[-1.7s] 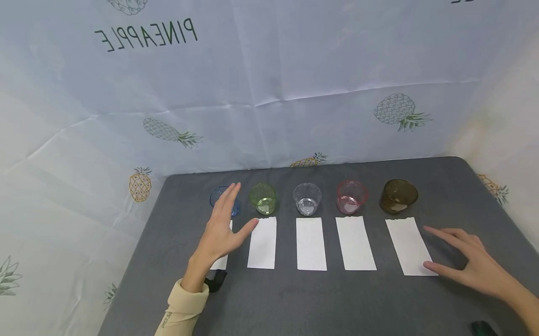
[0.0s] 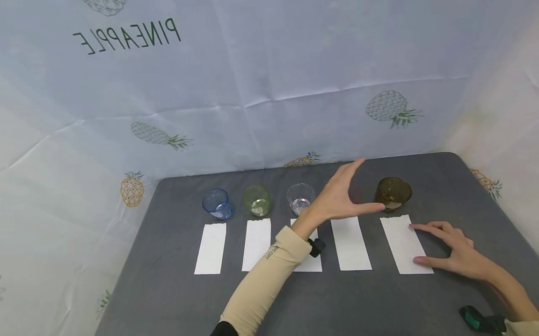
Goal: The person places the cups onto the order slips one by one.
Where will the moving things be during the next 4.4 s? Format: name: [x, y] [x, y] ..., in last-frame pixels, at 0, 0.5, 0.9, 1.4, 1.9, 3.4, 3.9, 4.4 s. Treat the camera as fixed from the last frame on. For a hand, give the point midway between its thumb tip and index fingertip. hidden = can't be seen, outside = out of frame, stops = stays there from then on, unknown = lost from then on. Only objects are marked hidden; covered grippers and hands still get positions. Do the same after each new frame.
amber glass cup: [393, 193] [393, 193] [393, 193] [398, 191] [405, 190] [406, 201] [410, 209] [415, 217]
left hand: [376, 182] [404, 183] [402, 188] [401, 189] [408, 190] [412, 201] [416, 210] [421, 217]

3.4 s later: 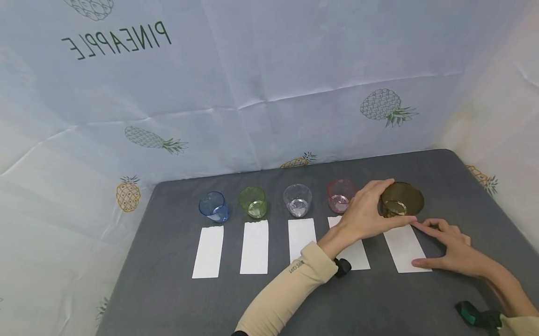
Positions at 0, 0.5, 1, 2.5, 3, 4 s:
amber glass cup: [402, 200] [406, 207] [411, 215] [412, 231] stops
left hand: [408, 200] [412, 208] [417, 215] [419, 232] stops

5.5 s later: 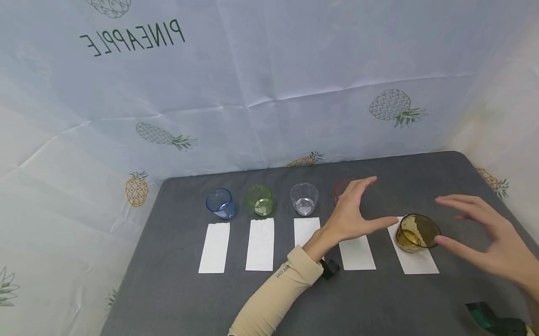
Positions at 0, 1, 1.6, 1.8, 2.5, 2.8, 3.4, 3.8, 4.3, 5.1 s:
pink glass cup: [341, 191] [341, 191] [341, 191] [341, 191] [352, 193] [352, 192] [354, 193] [359, 192] [367, 197] [373, 209]
left hand: [390, 198] [359, 182] [359, 188] [358, 190] [358, 190] [357, 189] [358, 190] [364, 188] [376, 194] [381, 208]
right hand: [440, 223] [372, 242] [358, 248] stops

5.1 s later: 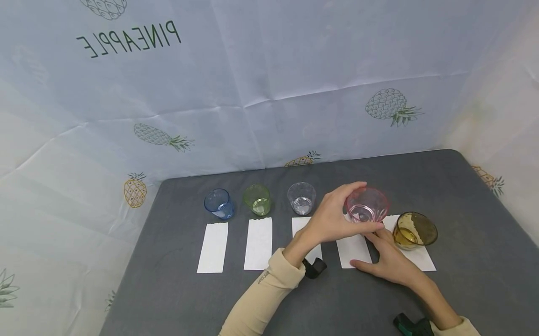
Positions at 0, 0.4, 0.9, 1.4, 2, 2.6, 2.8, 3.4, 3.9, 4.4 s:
pink glass cup: [366, 206] [358, 213] [355, 221] [353, 226] [353, 229] stops
left hand: [377, 206] [368, 213] [364, 221] [362, 227] stops

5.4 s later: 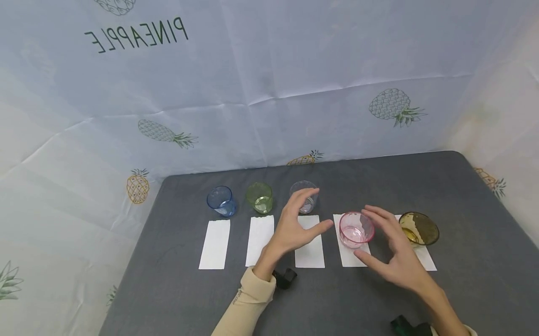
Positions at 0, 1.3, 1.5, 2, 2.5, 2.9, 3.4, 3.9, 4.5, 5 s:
left hand: [326, 208] [310, 191] [310, 193] [309, 193] [308, 193] [308, 193] [308, 193] [310, 192] [312, 199] [311, 206]
right hand: [361, 237] [306, 248] [307, 247] stops

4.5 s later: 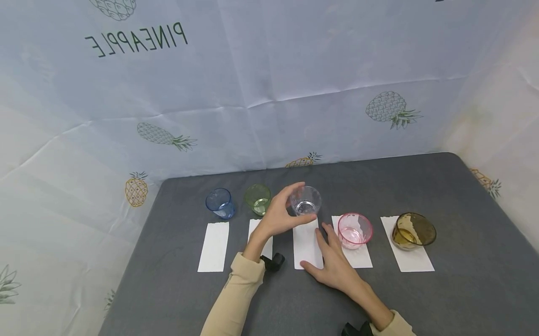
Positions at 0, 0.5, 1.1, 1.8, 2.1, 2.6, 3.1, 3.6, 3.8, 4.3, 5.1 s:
clear glass cup: [305, 202] [303, 207] [301, 212] [302, 218] [303, 223] [303, 227] stops
left hand: [310, 200] [309, 207] [307, 212] [307, 218] [309, 223] [309, 229] stops

